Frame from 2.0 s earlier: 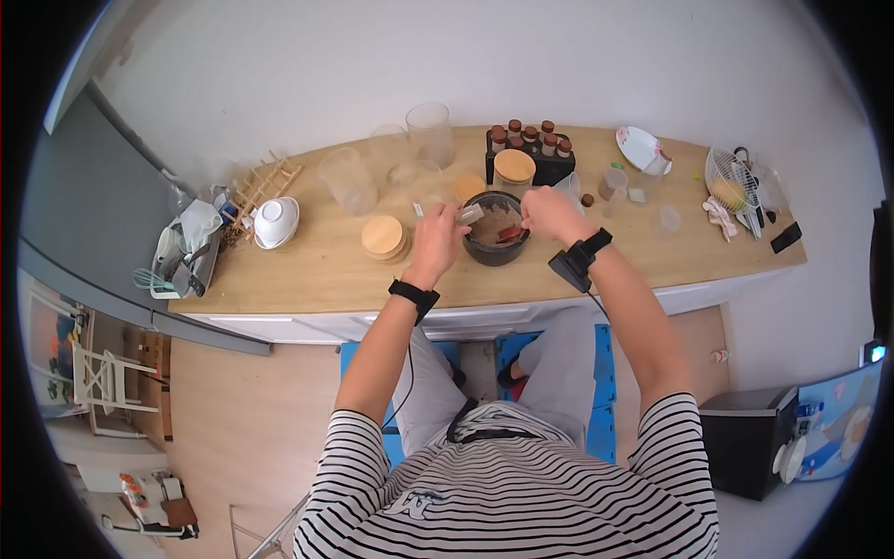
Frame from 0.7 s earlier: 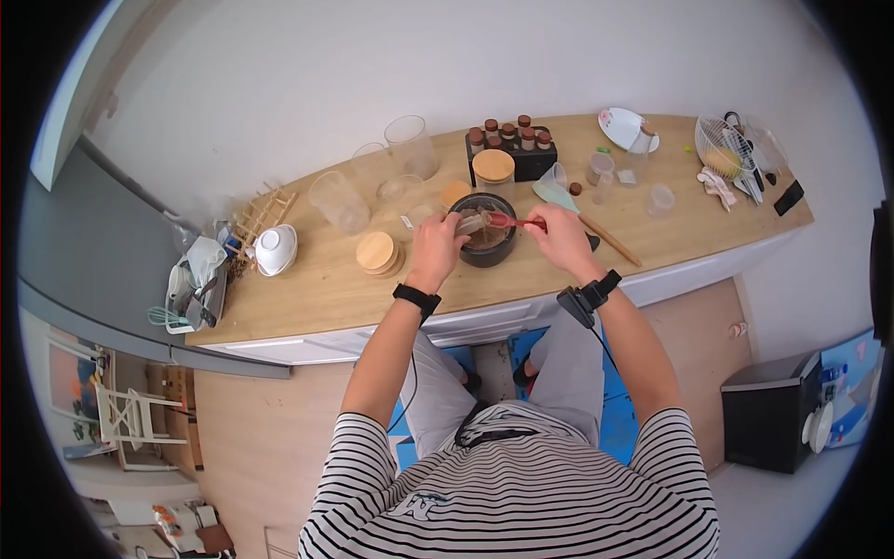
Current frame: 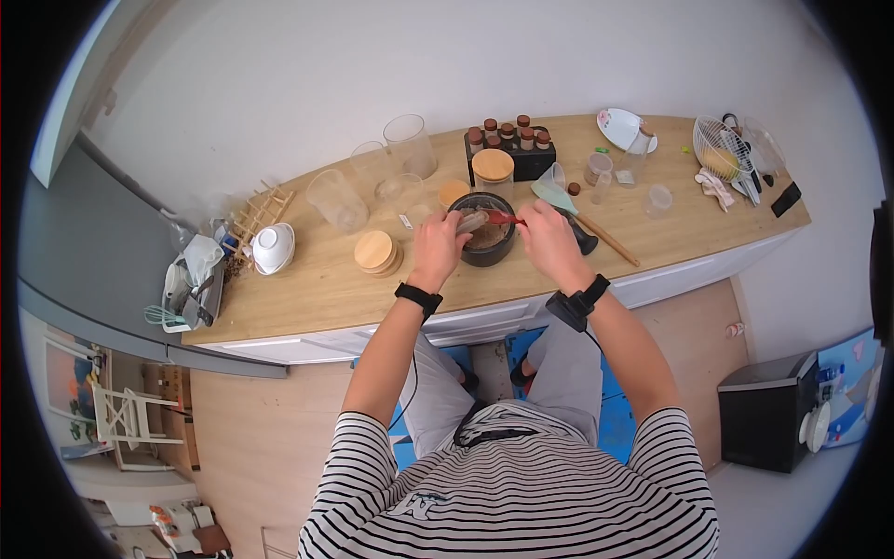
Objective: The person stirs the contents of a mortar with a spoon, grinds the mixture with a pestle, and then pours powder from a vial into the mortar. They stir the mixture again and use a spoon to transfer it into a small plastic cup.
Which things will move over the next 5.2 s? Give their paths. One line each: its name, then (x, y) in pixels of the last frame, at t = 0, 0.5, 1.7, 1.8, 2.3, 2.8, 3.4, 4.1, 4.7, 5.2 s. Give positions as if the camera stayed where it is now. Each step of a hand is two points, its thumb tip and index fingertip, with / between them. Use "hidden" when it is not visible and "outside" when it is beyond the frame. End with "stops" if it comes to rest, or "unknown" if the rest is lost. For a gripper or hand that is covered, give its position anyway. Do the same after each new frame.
small clear glass spice vial: (472, 221) (471, 221) (458, 212) (455, 213) (454, 219) (453, 222) (452, 221) (466, 222) (474, 218) (474, 217)
red spoon: (508, 219) (504, 215) (482, 210) (479, 214) (484, 214) (502, 225) (502, 225) (513, 219) stops
right hand: (521, 227)/(523, 221) (519, 225)/(520, 219) (503, 213)/(500, 209) (497, 224)/(494, 222) (507, 215)/(504, 211) (518, 217)/(519, 211) (514, 228)/(517, 223) (527, 225)/(529, 218) stops

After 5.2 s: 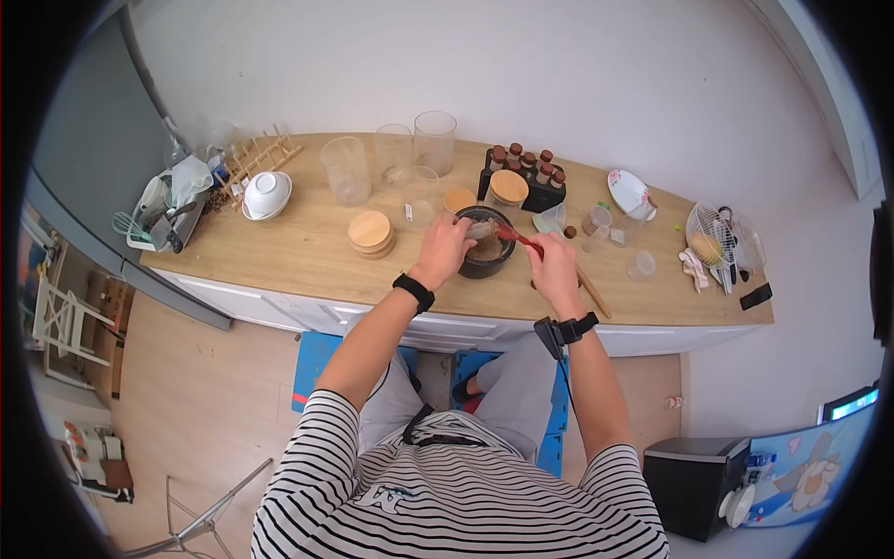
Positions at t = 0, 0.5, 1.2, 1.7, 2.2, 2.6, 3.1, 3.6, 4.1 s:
small clear glass spice vial: (481, 229) (480, 229) (478, 230) (477, 228) (479, 228) (478, 229) (477, 228) (475, 227) (464, 213)
red spoon: (518, 238) (516, 236) (513, 234) (512, 233) (512, 233) (511, 231) (509, 232) (508, 231) (500, 226)
left hand: (471, 243)/(470, 226) (471, 240)/(468, 225) (472, 241)/(469, 227) (470, 241)/(467, 223) (470, 241)/(468, 222) (470, 242)/(469, 222) (470, 242)/(469, 222) (469, 241)/(466, 221) (466, 222)/(455, 208)
right hand: (529, 247)/(531, 243) (528, 246)/(529, 241) (525, 246)/(527, 241) (526, 246)/(527, 241) (525, 246)/(527, 240) (524, 244)/(526, 238) (523, 245)/(524, 239) (523, 245)/(524, 239) (513, 232)/(514, 226)

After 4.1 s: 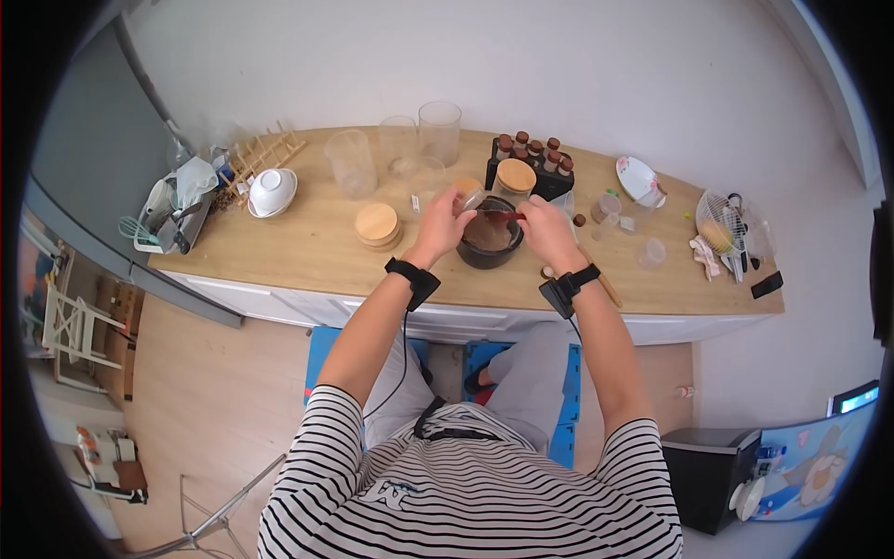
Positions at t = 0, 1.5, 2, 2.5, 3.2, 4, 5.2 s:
small clear glass spice vial: (471, 203) (468, 219) (459, 218) (473, 221) (484, 223) stops
red spoon: (508, 215) (511, 234) (506, 231) (529, 232) (529, 229) (529, 222) (519, 220)
left hand: (474, 212)/(462, 198) (468, 232)/(461, 213) (459, 229)/(453, 210) (468, 233)/(467, 214) (475, 234)/(478, 217) stops
right hand: (521, 222)/(522, 216) (527, 228)/(528, 224) (517, 236)/(520, 232) (542, 237)/(544, 237) (543, 234)/(545, 233) (538, 229)/(542, 224) (529, 231)/(532, 225)

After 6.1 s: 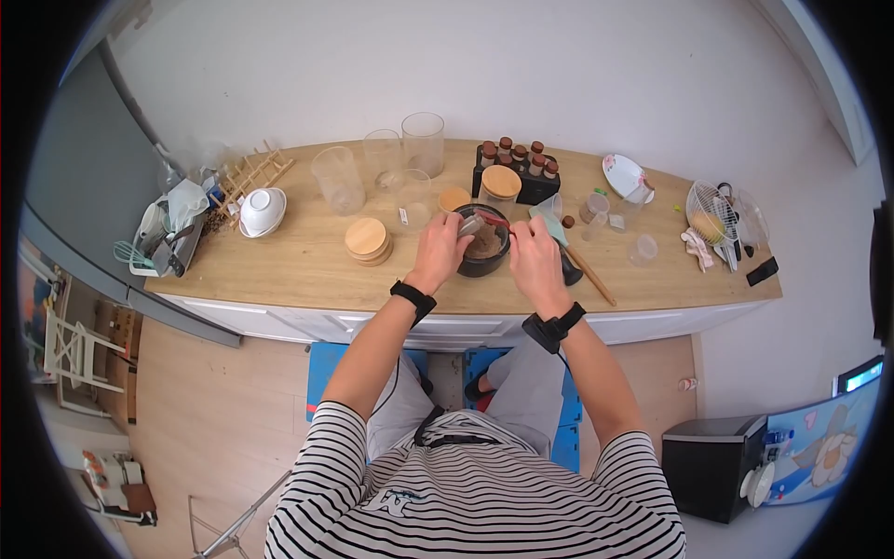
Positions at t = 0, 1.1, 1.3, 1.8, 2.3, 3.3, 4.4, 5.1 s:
red spoon: (499, 224) (500, 222) (481, 231) (490, 239) (488, 240) (506, 233) (505, 228) (503, 224)

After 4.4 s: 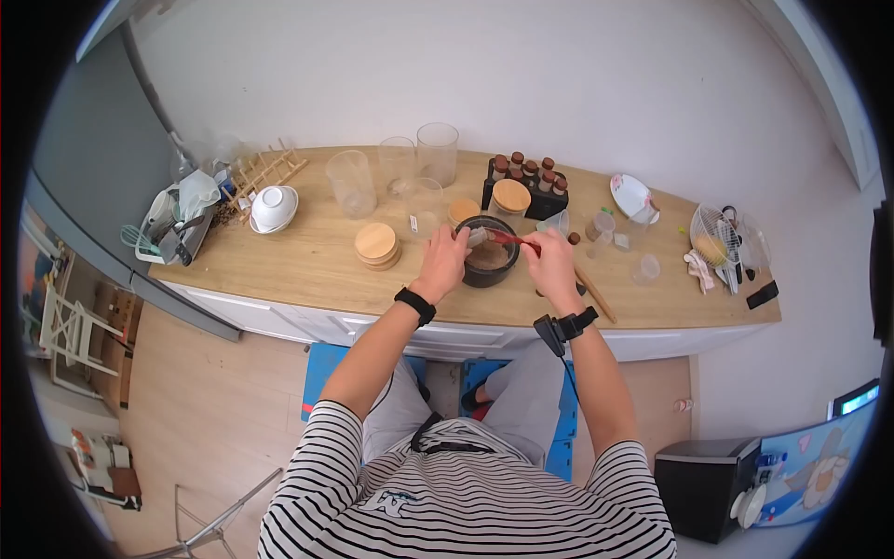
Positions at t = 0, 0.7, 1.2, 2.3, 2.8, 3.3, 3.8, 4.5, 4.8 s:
red spoon: (514, 240) (512, 237) (511, 237) (492, 253) (508, 256) (518, 248) (522, 238) (515, 233) (514, 233)
right hand: (524, 246)/(526, 239) (523, 244)/(524, 239) (521, 246)/(522, 239) (507, 257)/(511, 255) (523, 263)/(525, 263) (535, 252)/(536, 253) (540, 238)/(543, 238) (526, 234)/(531, 236) (526, 233)/(530, 233)

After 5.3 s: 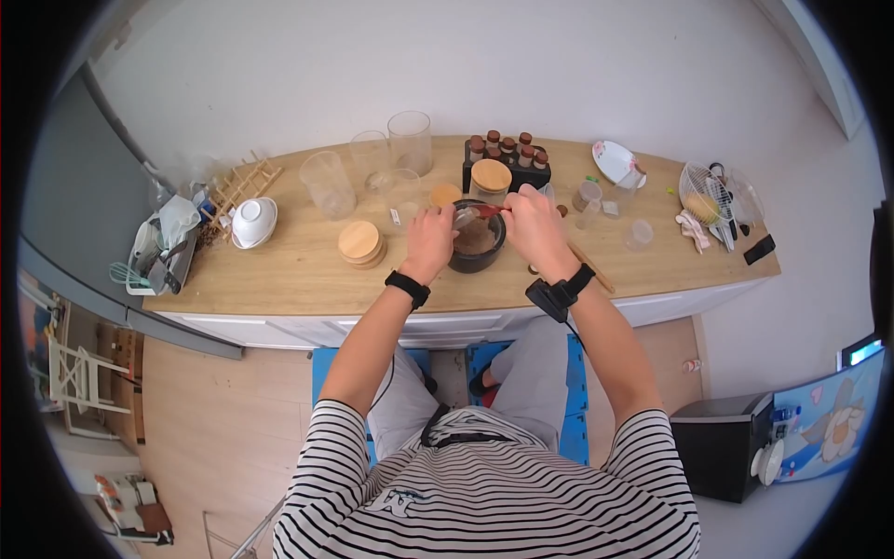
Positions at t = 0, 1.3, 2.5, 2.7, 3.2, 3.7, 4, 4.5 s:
small clear glass spice vial: (464, 217) (449, 215) (447, 224) stops
red spoon: (493, 211) (492, 219) (478, 221) (471, 233) (468, 218) (471, 218) (467, 215) (483, 229)
right hand: (505, 212)/(509, 211) (507, 225)/(510, 220) (503, 228)/(499, 223) (493, 235)/(488, 231) (489, 224)/(483, 219) (495, 226)/(486, 219) (486, 223)/(481, 216) (500, 232)/(500, 226)

